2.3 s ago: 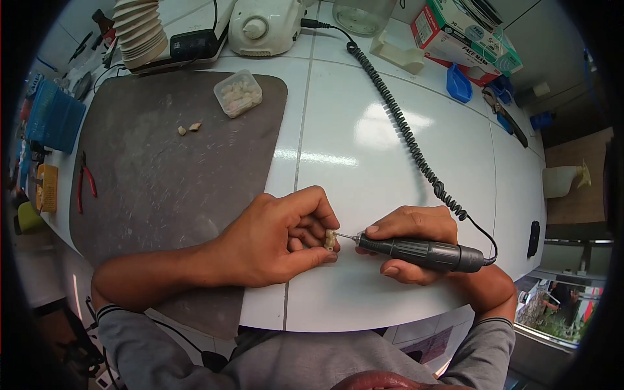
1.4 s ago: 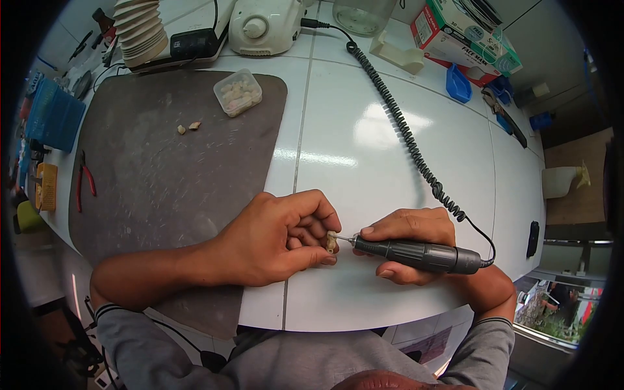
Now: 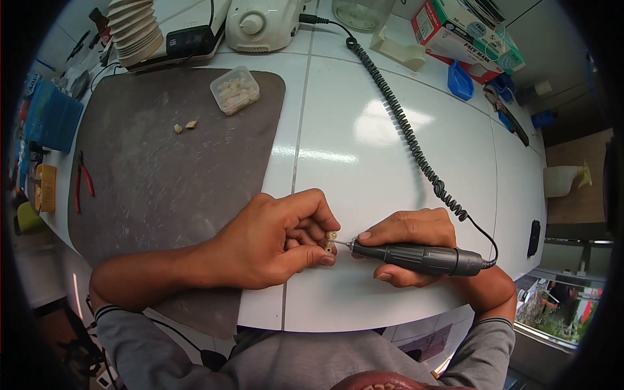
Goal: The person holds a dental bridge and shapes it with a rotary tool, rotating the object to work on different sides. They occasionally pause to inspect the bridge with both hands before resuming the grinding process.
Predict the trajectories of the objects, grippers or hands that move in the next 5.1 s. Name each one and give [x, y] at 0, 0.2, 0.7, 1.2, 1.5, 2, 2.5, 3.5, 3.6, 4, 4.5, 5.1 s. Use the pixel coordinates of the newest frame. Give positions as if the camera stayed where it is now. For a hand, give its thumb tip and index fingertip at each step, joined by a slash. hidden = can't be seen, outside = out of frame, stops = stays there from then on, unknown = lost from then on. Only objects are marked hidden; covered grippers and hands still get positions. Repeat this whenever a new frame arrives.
right hand: [372, 278]/[364, 240] [373, 279]/[362, 241] [371, 282]/[362, 244] [372, 284]/[364, 247] [372, 279]/[363, 242] [371, 278]/[362, 242] [374, 271]/[365, 237] [378, 269]/[365, 238] [378, 268]/[365, 237] [377, 269]/[367, 235] [377, 271]/[367, 236] [379, 266]/[366, 237]

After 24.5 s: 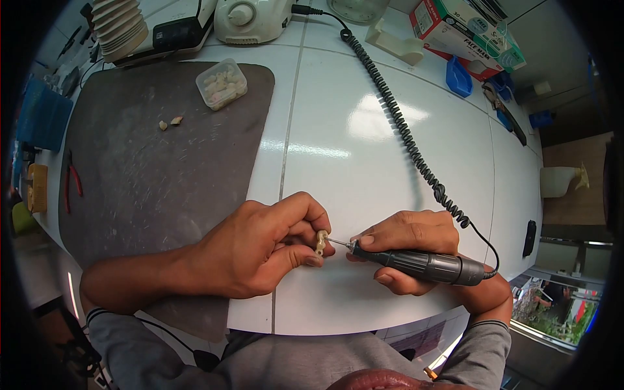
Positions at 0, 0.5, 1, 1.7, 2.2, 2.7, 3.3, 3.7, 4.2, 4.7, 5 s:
small ivory dental bridge: [321, 243] [321, 244] [321, 243] [321, 243] [324, 245] [324, 246] [322, 247] [323, 249] [326, 222] stops
dark gray corded rotary handpiece: [419, 265] [416, 267] [417, 266] [416, 274] [417, 271] [416, 269] [414, 269] [415, 265] [445, 215] [457, 207] [456, 208]
left hand: [314, 255]/[320, 232] [311, 253]/[317, 234] [312, 254]/[318, 232] [313, 257]/[318, 231] [314, 258]/[319, 235] [315, 261]/[320, 236] [309, 259]/[321, 235] [306, 258]/[321, 235] [316, 242]/[331, 215] [320, 235]/[326, 206] [320, 228]/[329, 207]
right hand: [374, 275]/[363, 243] [372, 277]/[362, 244] [371, 286]/[362, 249] [370, 292]/[361, 256] [371, 292]/[361, 255] [371, 290]/[361, 253] [371, 282]/[359, 248] [370, 276]/[359, 242] [419, 222]/[388, 192] [438, 208]/[398, 184] [439, 211]/[395, 189]

